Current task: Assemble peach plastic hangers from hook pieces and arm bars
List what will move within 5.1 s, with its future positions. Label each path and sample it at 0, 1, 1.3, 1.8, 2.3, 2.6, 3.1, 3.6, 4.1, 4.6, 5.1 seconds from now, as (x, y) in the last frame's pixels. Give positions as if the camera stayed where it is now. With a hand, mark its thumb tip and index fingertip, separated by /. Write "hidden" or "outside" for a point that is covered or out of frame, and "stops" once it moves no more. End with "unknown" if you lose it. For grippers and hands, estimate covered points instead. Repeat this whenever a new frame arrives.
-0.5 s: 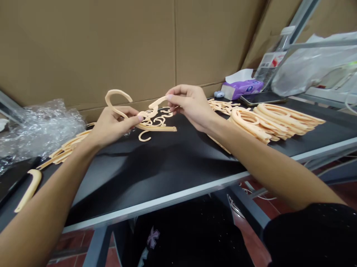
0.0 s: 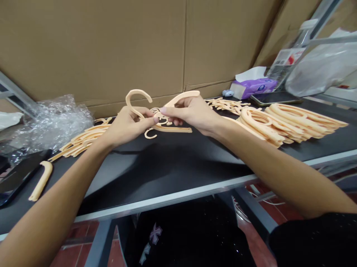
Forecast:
peach plastic folding hanger: (148, 123) (144, 134) (143, 134) (142, 135) (142, 138) (143, 139) (143, 138) stops
notched peach hanger end piece: (177, 99) (184, 113) (184, 114) (182, 114) stops
left hand: (161, 121)/(155, 128) (153, 140)/(154, 140) (152, 140)/(152, 140) (151, 141)/(150, 141) (151, 145)/(150, 144) stops
right hand: (155, 111)/(163, 116) (178, 136)/(183, 131) (175, 137)/(182, 132) (175, 132)/(180, 131) (169, 135)/(179, 134) (168, 134)/(179, 131) (177, 130)/(179, 132) (175, 130)/(180, 132) (173, 133)/(179, 132) (176, 133)/(180, 134) (173, 135)/(180, 135)

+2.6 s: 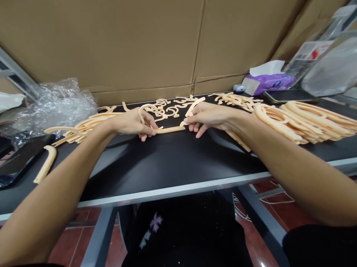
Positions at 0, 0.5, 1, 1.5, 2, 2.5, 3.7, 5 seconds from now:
peach plastic folding hanger: (149, 129) (148, 129) (147, 129) (146, 128) (146, 128) (146, 128) (139, 60) (140, 80)
notched peach hanger end piece: (191, 108) (192, 108) (191, 107) (190, 108) (190, 107) (191, 106) hidden (184, 70)
left hand: (157, 136)/(156, 135) (157, 137)/(156, 135) (156, 137)/(156, 135) (156, 136)/(156, 133) (156, 137)/(157, 134) (156, 137)/(156, 134) (140, 75)/(133, 70) (157, 87)/(159, 95)
right hand: (176, 126)/(187, 124) (184, 123)/(187, 124) (182, 122)/(188, 124) (180, 125)/(187, 124) (182, 125)/(187, 127) (180, 128)/(188, 128) (191, 92)/(190, 95) (185, 85)/(184, 98)

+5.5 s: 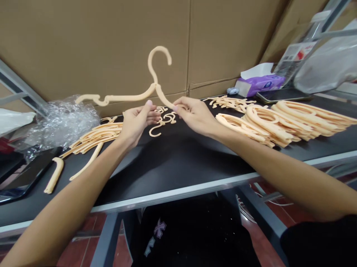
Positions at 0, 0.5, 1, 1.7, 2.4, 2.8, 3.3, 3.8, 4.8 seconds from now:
peach plastic folding hanger: (156, 85) (159, 91) (157, 92) (159, 90) (160, 132) (165, 131) (170, 134) (178, 144) (241, 122)
left hand: (152, 98)/(154, 109) (136, 98)/(135, 96) (136, 96)/(138, 99) (135, 100)/(132, 104) (159, 120)/(156, 107) (170, 127)/(167, 112) (179, 150)/(172, 122) (178, 158)/(182, 126) (161, 128)/(162, 120)
right hand: (173, 108)/(170, 112) (178, 108)/(175, 110) (178, 107)/(175, 110) (175, 110)/(172, 113) (174, 125)/(171, 119) (171, 129)/(171, 122) (176, 142)/(176, 136) (181, 157)/(182, 144) (236, 126)/(249, 121)

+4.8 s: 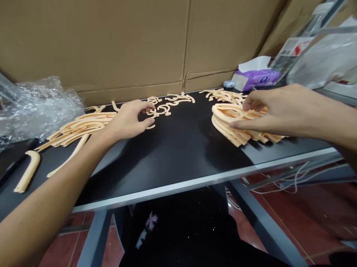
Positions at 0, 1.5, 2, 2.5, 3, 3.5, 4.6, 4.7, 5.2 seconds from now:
peach plastic folding hanger: (237, 115) (201, 129) (231, 121) (231, 120) (229, 121) stops
left hand: (154, 119)/(155, 110) (158, 126)/(162, 119) (158, 127)/(162, 120) (157, 125)/(161, 119) (152, 121)/(156, 115) (140, 113)/(143, 106) (142, 115)/(146, 109) stops
right hand: (233, 119)/(245, 114) (189, 124)/(187, 114) (214, 118)/(211, 104) (210, 117)/(210, 107) (208, 116)/(214, 108) (207, 117)/(212, 110) (209, 115)/(213, 109) (208, 114)/(214, 109) (209, 119)/(213, 110)

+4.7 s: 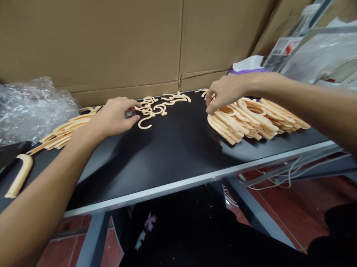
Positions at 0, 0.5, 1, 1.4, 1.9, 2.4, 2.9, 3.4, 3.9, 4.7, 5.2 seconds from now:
peach hanger arm bar: (65, 161) (65, 161) (65, 161) (65, 161) (65, 161) (65, 161) (103, 165) (136, 153) (135, 146) (135, 146) (144, 152)
peach hanger hook piece: (144, 122) (144, 122) (144, 122) (144, 122) (144, 122) (144, 122) (157, 133) (152, 126) (153, 114) (124, 116) (118, 114)
left hand: (138, 116)/(142, 110) (138, 117)/(143, 110) (139, 116)/(141, 110) (139, 116)/(141, 109) (138, 114)/(140, 105) (74, 152)/(78, 144) (89, 164)/(98, 164) (128, 139)/(135, 146) (142, 137)/(140, 133) (131, 128)/(129, 130) (126, 128)/(124, 130)
right hand: (204, 114)/(209, 109) (205, 119)/(208, 110) (203, 115)/(207, 109) (202, 115)/(210, 109) (208, 123)/(206, 114) (153, 123)/(154, 123) (156, 136)/(151, 139) (160, 127)/(158, 131) (159, 105)/(155, 109) (142, 126)/(133, 115) (134, 146)/(141, 145)

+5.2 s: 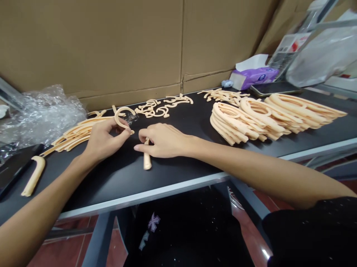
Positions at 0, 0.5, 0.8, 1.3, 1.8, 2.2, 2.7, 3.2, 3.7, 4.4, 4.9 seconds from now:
peach hanger arm bar: (147, 154) (153, 131) (150, 129) (148, 124) (156, 111) (158, 113) (156, 116) (157, 119) (156, 119) (155, 119) (159, 111)
peach hanger hook piece: (122, 116) (121, 117) (125, 118) (123, 115) (124, 116) (127, 124) (132, 132) (133, 131) (134, 131) (137, 130) (130, 124)
left hand: (129, 130)/(128, 132) (131, 130)/(129, 133) (137, 131)/(133, 132) (136, 130)/(134, 129) (142, 131)/(137, 130) (140, 133)/(137, 134) (142, 137)/(141, 138) (141, 136)/(141, 137) (141, 136)/(141, 137) (140, 136)/(143, 137) (140, 132)/(140, 133)
right hand: (137, 148)/(143, 147) (158, 129)/(155, 133) (160, 125)/(151, 128) (155, 118)/(147, 124) (140, 117)/(145, 124) (147, 120)/(148, 123) (146, 122)/(145, 125) (148, 124)/(147, 128) (148, 124)/(149, 130) (151, 124)/(150, 131) (151, 121)/(153, 126)

